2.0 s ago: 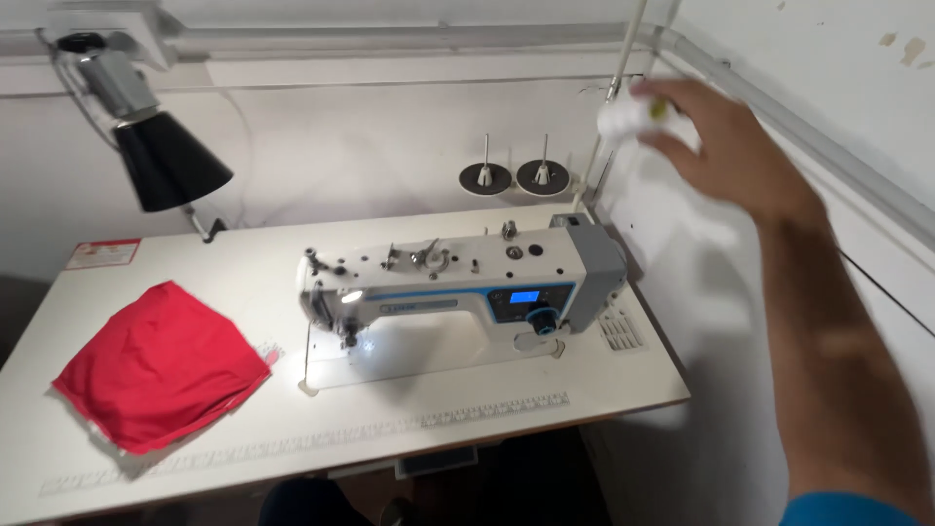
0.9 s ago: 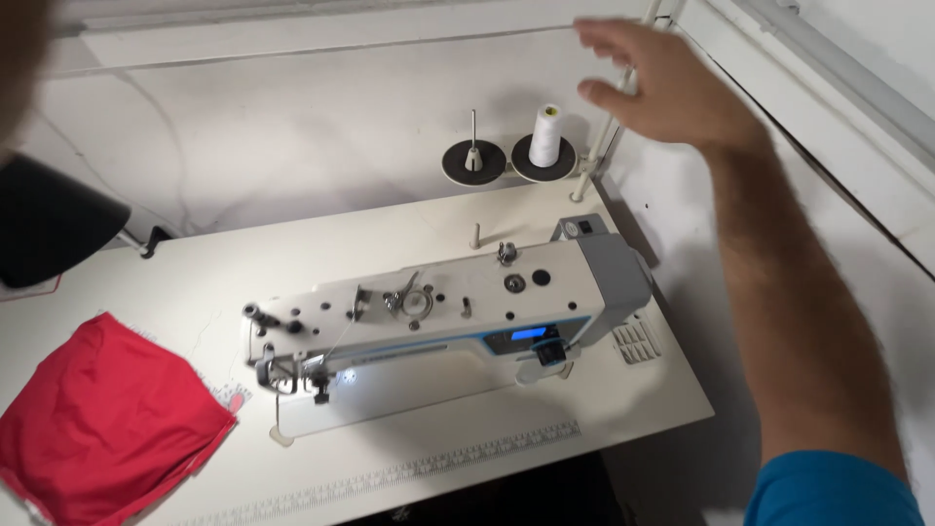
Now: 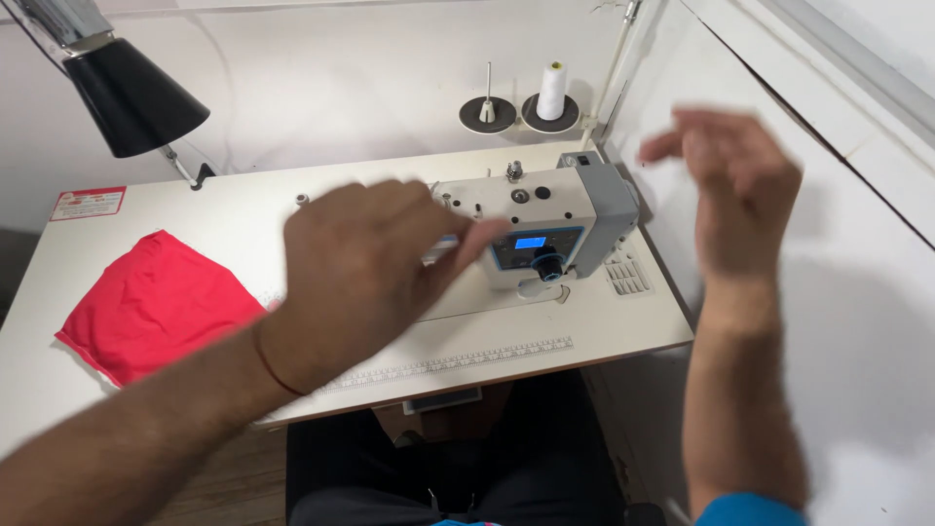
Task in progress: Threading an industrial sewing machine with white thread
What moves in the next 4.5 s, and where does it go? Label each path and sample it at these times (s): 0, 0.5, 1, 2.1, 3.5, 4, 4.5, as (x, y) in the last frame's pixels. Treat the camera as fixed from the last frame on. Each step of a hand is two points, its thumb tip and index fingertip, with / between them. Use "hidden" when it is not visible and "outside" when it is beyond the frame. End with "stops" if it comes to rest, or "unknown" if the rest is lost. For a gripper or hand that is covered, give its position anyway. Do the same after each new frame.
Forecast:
white thread strand: (562, 190) (496, 309) (488, 292) (566, 232) hidden hidden (593, 159)
left hand: (510, 229)/(447, 252) (512, 313)/(469, 323) (480, 298)/(443, 301) (542, 242)/(542, 225) unknown
right hand: (682, 133)/(669, 122) (503, 321)/(478, 267) (497, 305)/(493, 284) (587, 235)/(580, 223) unknown

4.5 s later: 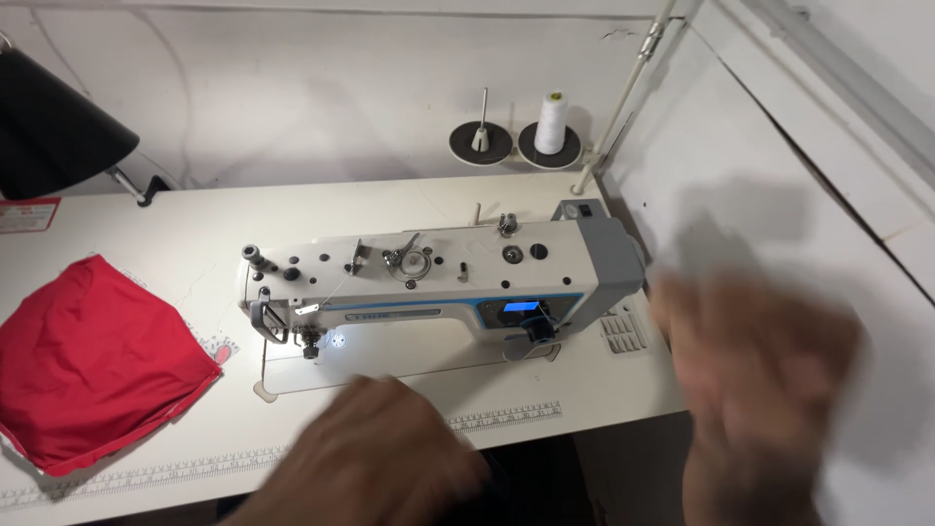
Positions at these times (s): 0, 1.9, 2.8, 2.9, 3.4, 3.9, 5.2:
white thread strand: (643, 285) outside outside outside outside outside outside
right hand: (681, 318)/(716, 351) outside outside outside outside outside outside

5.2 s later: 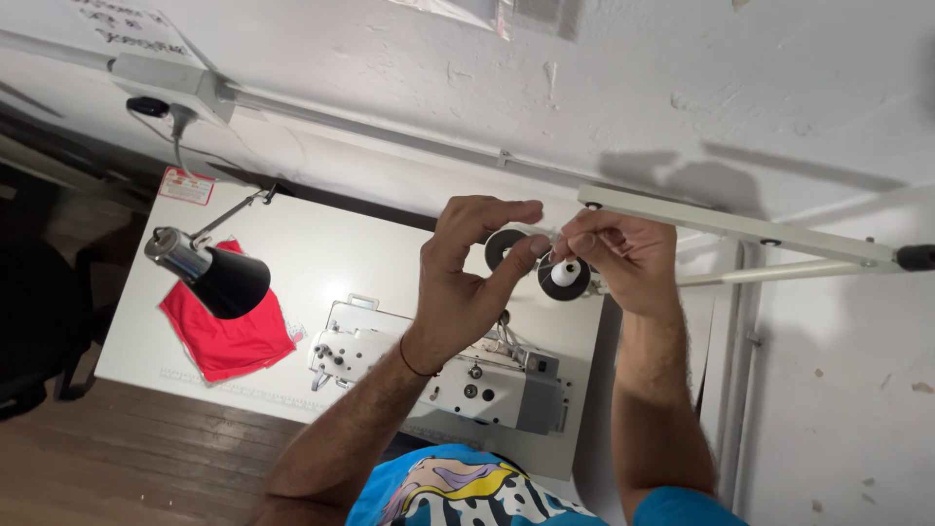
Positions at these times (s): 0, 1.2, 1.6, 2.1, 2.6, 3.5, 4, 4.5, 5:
white thread strand: (554, 248) (508, 265) (506, 241) (587, 185) (568, 223) (484, 236) (480, 239) (520, 253) (588, 275)
thread stand guide arm: (738, 228) (738, 228) (738, 228) (767, 236) (756, 275) (794, 285) (768, 276) (715, 263) (696, 249)
left hand: (544, 241)/(534, 207) (494, 271)/(506, 252) (491, 237)/(507, 225) (564, 197)/(571, 186) (562, 223)/(559, 222) (586, 236)/(590, 242) (578, 257)/(604, 252) (603, 280)/(614, 268) (585, 266)/(598, 254)
right hand: (571, 239)/(565, 237) (513, 270)/(501, 261) (531, 278)/(542, 261) (613, 227)/(621, 191) (642, 287)/(632, 272) (681, 326)/(698, 312) (673, 313)/(686, 290) (620, 301)/(634, 298) (600, 275)/(599, 279)

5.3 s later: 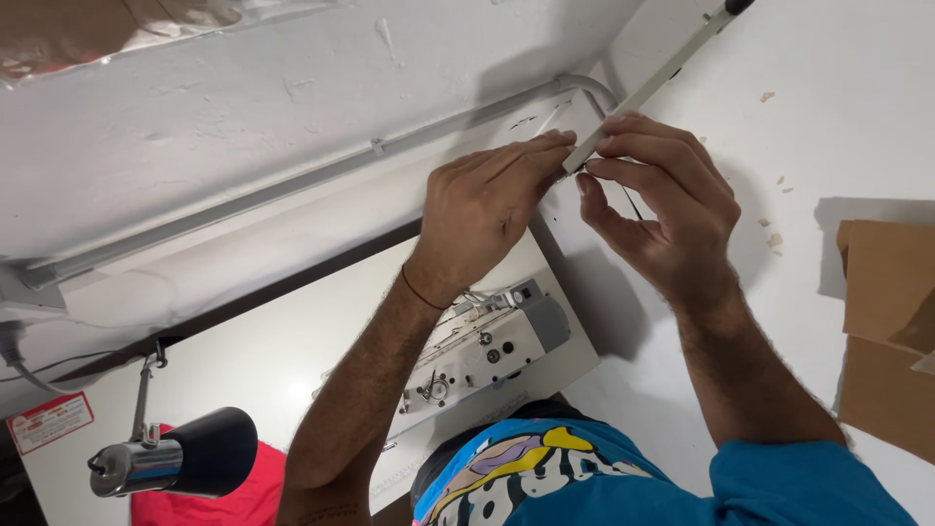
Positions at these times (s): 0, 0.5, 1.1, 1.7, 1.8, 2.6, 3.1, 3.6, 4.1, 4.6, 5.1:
white thread strand: (577, 172) (581, 172) (598, 218) (616, 188) (595, 192) (509, 312) (515, 363) (503, 392) (506, 385) (511, 455) (505, 508)
thread stand guide arm: (647, 88) (650, 90) (658, 92) (609, 88) (613, 75) (719, 96) (719, 96) hidden hidden hidden hidden
left hand: (550, 165)/(567, 154) (554, 166)/(568, 154) (564, 185)/(569, 133) (548, 121)/(548, 92) (543, 107)/(543, 77) (482, 273)/(504, 279) (500, 346)/(510, 348) (485, 383)/(490, 377) (518, 478)/(513, 453) outside/(511, 510) outside/(491, 507)
right hand: (584, 163)/(593, 167) (590, 160)/(593, 169) (621, 247)/(626, 257) (816, 357)/(802, 355) (761, 364)/(762, 373) (528, 390)/(530, 393) (539, 415)/(539, 418) (532, 432)/(536, 432) (547, 424)/(548, 427) (516, 457)/(520, 459) (507, 502)/(508, 499)

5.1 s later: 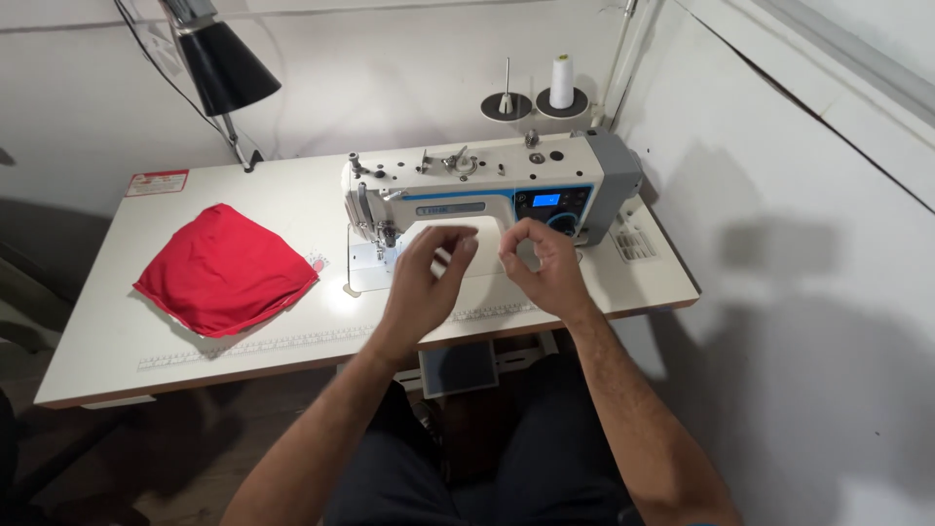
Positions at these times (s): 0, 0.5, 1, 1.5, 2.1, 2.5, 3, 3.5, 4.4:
white thread strand: (494, 245) (507, 205) (539, 179) (581, 129) (584, 119) (580, 111) (577, 130) (572, 119) (597, 130)
left hand: (476, 242)/(474, 229) (494, 176)/(517, 190) (535, 210)/(549, 223) (512, 149)/(506, 147) (468, 72)/(468, 85) (445, 45)/(446, 56) (476, 138)/(453, 119) (515, 130)/(500, 105) (461, 116)/(447, 123)
right hand: (500, 249)/(504, 255) (508, 259)/(514, 268) (563, 153)/(547, 136) (589, 151)/(568, 159) (594, 136)/(573, 149) (590, 138)/(570, 153) (580, 143)/(563, 156) (573, 144)/(556, 160) (592, 142)/(576, 153)

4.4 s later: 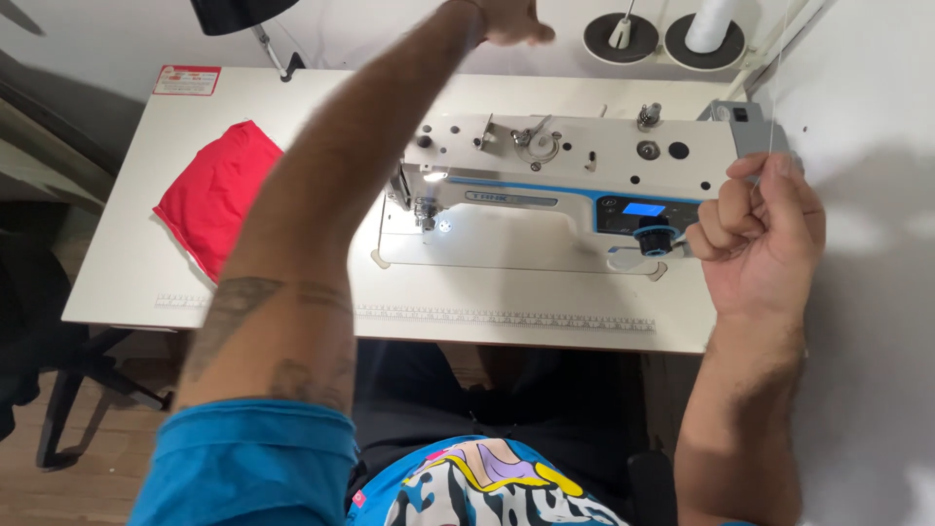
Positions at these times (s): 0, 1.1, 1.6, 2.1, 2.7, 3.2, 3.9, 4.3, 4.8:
white thread strand: (774, 117) (752, 103) (740, 129) hidden hidden hidden hidden hidden hidden
left hand: (564, 37)/(541, 43) (555, 37)/(510, 41) unknown
right hand: (773, 166)/(737, 179) (753, 143)/(714, 166) (754, 153)/(715, 174) (729, 151)/(713, 167) (694, 190)/(735, 222) (708, 192)/(747, 220) (716, 175)/(741, 206) (731, 179)/(714, 173) (726, 182)/(708, 187)

